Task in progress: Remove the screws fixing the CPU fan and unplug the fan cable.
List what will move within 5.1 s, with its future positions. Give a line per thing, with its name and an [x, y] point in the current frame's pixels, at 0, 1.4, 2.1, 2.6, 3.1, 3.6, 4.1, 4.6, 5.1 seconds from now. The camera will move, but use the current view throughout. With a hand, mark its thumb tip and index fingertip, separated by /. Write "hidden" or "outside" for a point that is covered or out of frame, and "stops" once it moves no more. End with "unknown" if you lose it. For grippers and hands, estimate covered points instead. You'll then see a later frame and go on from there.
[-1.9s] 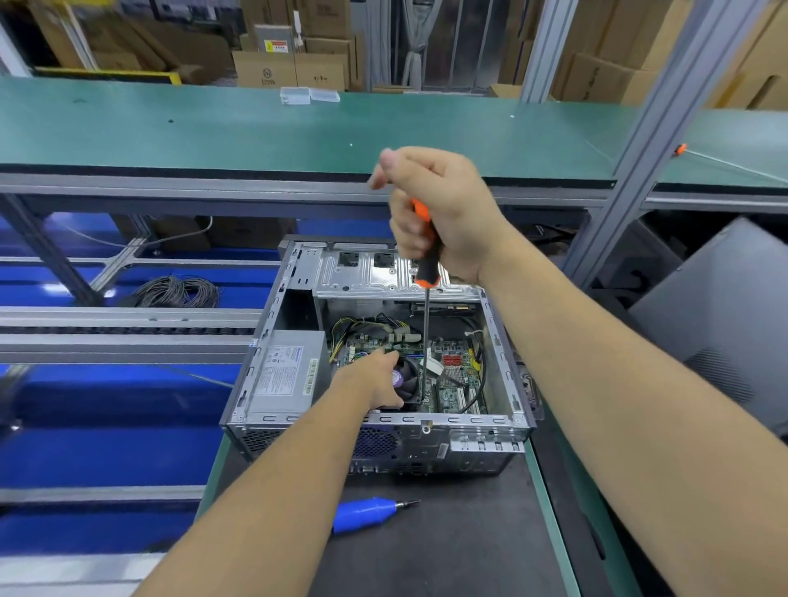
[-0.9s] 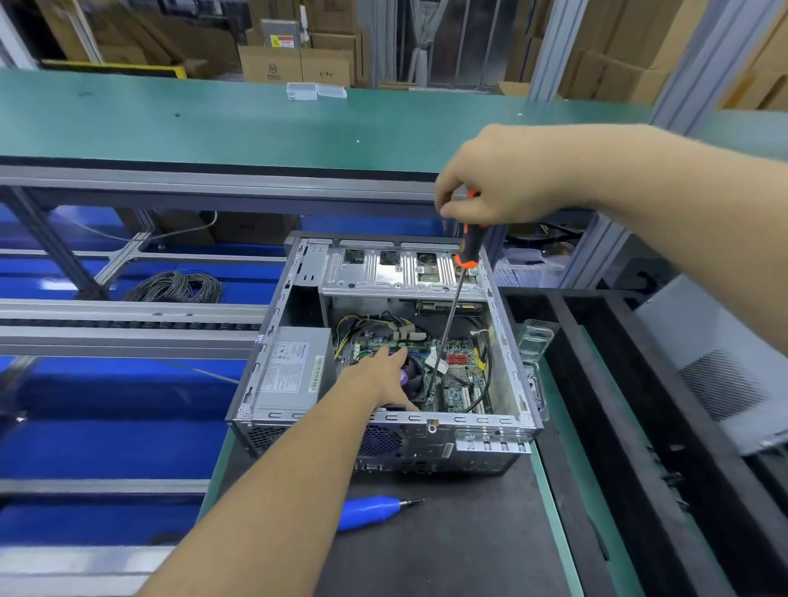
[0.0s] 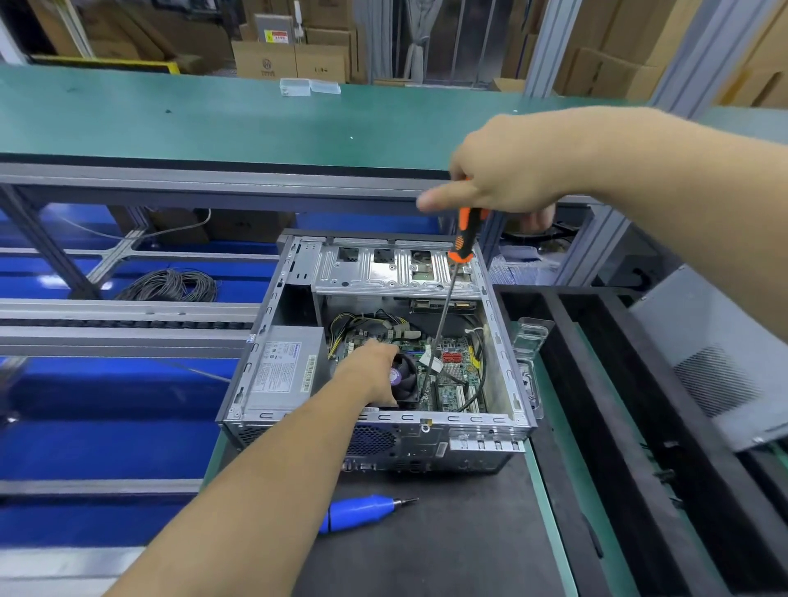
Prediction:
right hand: [415, 213]/[480, 212] [443, 229]/[438, 219] [433, 212]/[426, 198] [453, 215]/[433, 206] [455, 221]/[443, 212] [446, 241]/[425, 230] [448, 221]/[441, 214] [452, 218]/[441, 209] [456, 216]/[445, 189]

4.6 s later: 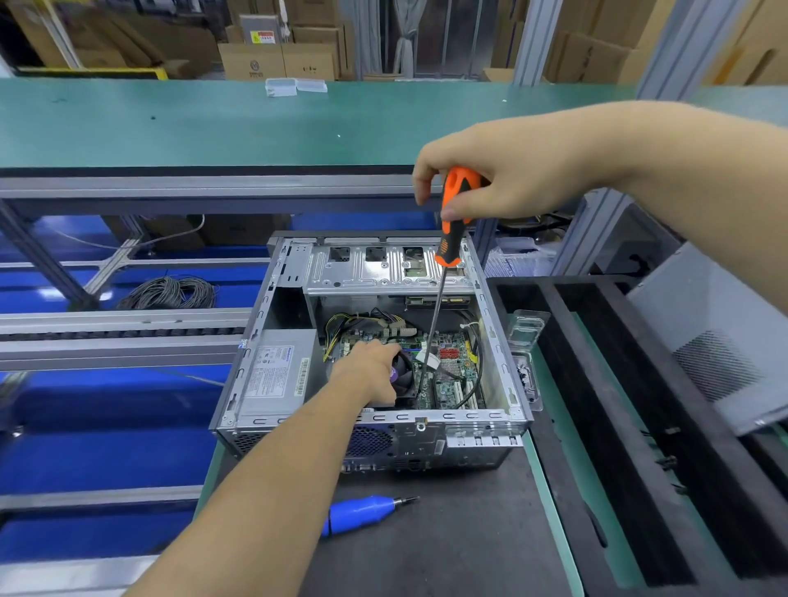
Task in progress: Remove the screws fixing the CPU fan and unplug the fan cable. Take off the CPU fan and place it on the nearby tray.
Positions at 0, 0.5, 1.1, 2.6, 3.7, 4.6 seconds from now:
orange and black long screwdriver: [447, 262] [448, 259] [479, 193] [551, 405] [569, 454] [569, 454]
CPU fan with heatsink: [399, 373] [398, 371] [390, 347] [547, 290] [642, 342] [592, 323]
left hand: [386, 400]/[394, 355] [383, 400]/[389, 357] [398, 376]/[382, 316] [554, 276]/[539, 287] [687, 362]/[667, 313] [529, 283]/[515, 291]
right hand: [435, 213]/[424, 204] [439, 211]/[427, 184] [487, 135]/[480, 111] [554, 425]/[549, 424] [685, 337]/[639, 340] [628, 318]/[605, 324]

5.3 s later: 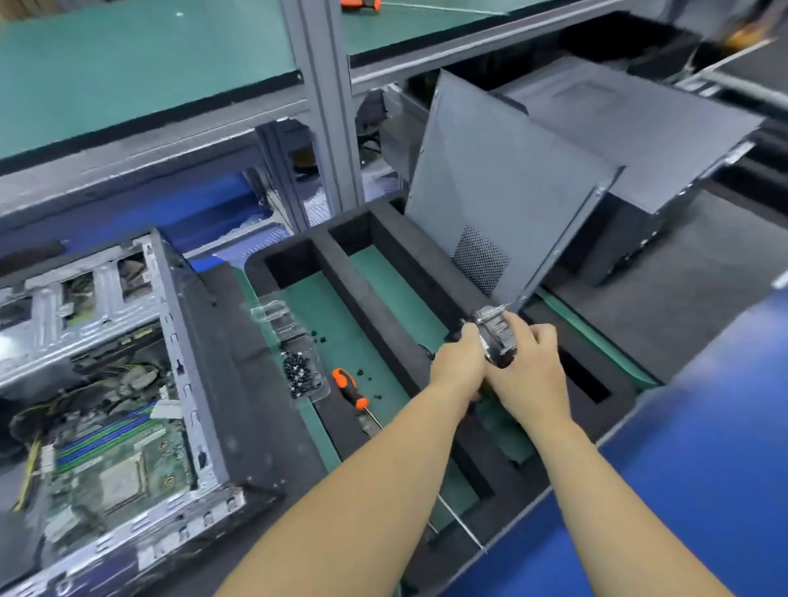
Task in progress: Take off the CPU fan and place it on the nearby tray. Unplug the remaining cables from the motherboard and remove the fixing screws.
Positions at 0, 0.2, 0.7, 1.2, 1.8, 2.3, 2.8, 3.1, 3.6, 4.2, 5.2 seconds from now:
CPU fan with heatsink: [494, 335] [482, 370] [489, 366] stops
square CPU chip: [121, 482] [121, 482] [121, 482] [121, 482] [121, 482] [121, 482] [121, 482] [122, 473] [18, 353] [301, 355] [319, 426]
left hand: [472, 332]/[482, 353] [458, 357]/[453, 371] [312, 294]/[320, 302] outside/[20, 454] [120, 532]/[107, 471] [132, 496]/[126, 451] [128, 500]/[96, 483] [119, 507]/[95, 481] [28, 368]/[5, 353] [192, 335]/[194, 316] [73, 391]/[93, 377]
right hand: [476, 361]/[502, 318] [466, 392]/[486, 359] [333, 314]/[320, 302] [115, 491]/[130, 472] [150, 502]/[150, 470] [152, 482]/[147, 485] [130, 432]/[150, 442] [128, 440]/[146, 449] [12, 400]/[1, 351] [299, 385]/[296, 351] [69, 336]/[62, 338]

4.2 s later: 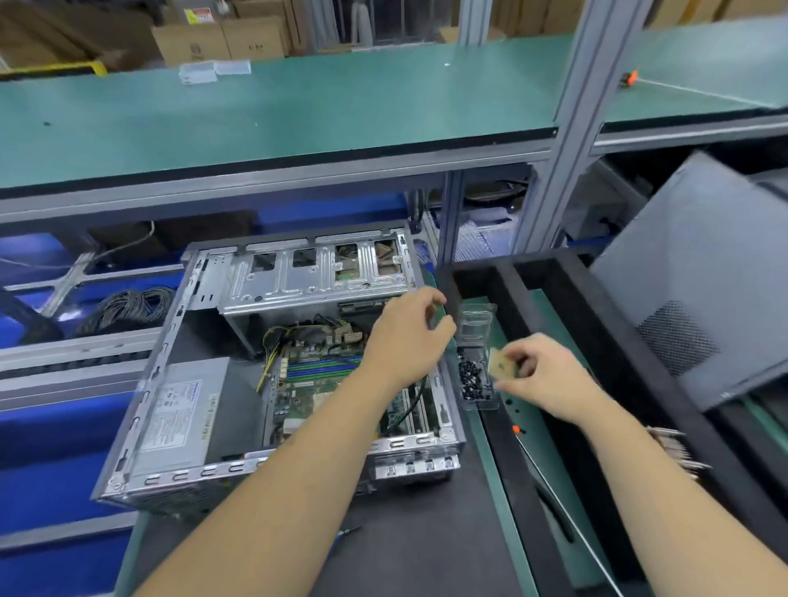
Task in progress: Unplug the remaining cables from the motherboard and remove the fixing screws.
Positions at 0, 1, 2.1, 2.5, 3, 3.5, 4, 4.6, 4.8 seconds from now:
square CPU chip: [502, 366] [488, 434] stops
green RAM stick: [320, 373] [320, 373] [320, 373] [320, 373] [320, 373] [334, 365] [383, 274] [521, 379] [509, 396]
left hand: [447, 318]/[448, 304] [340, 328]/[349, 322] [299, 373]/[289, 362] [297, 366]/[289, 359] [296, 374]/[309, 356] [299, 360]/[304, 365] [386, 255]/[368, 265] [454, 316]/[463, 305] [452, 316]/[462, 309]
right hand: [492, 391]/[497, 361] [389, 290]/[377, 289] [382, 347]/[382, 356] [379, 345]/[379, 359] [356, 351]/[351, 351] [358, 367]/[355, 374] [382, 284]/[379, 276] [531, 382]/[521, 380] [512, 394]/[507, 393]

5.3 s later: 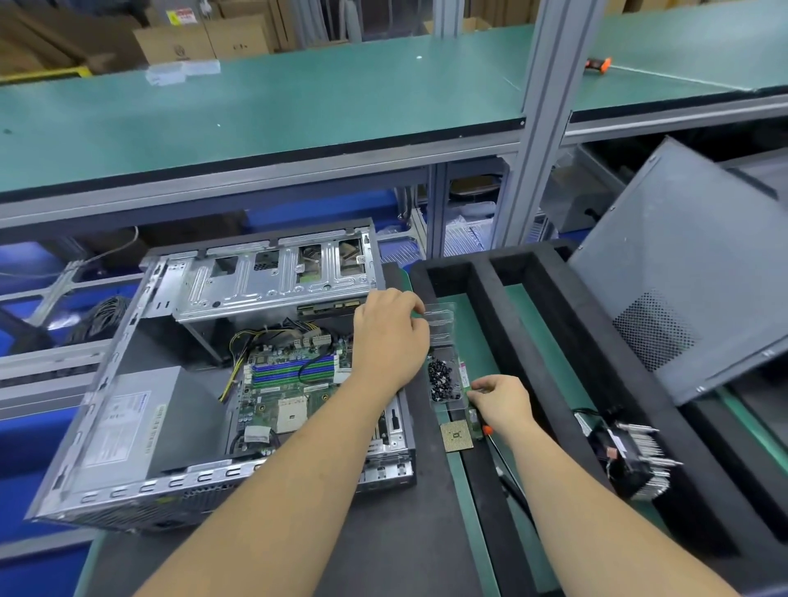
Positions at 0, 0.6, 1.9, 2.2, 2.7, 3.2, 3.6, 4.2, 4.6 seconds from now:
left hand: [412, 316]/[422, 312] [410, 315]/[422, 314] [273, 430]/[271, 422] [280, 443]/[277, 447] [262, 439]/[271, 447] [265, 439]/[283, 442] [263, 442]/[279, 446] [260, 412]/[252, 384] [258, 392]/[261, 394]
right hand: [469, 393]/[471, 388] [470, 395]/[470, 401] [283, 372]/[302, 385] [366, 400]/[366, 403] [380, 408]/[386, 406] [377, 405]/[389, 404] [377, 409]/[388, 404] [378, 405]/[387, 402] [381, 404]/[388, 407]

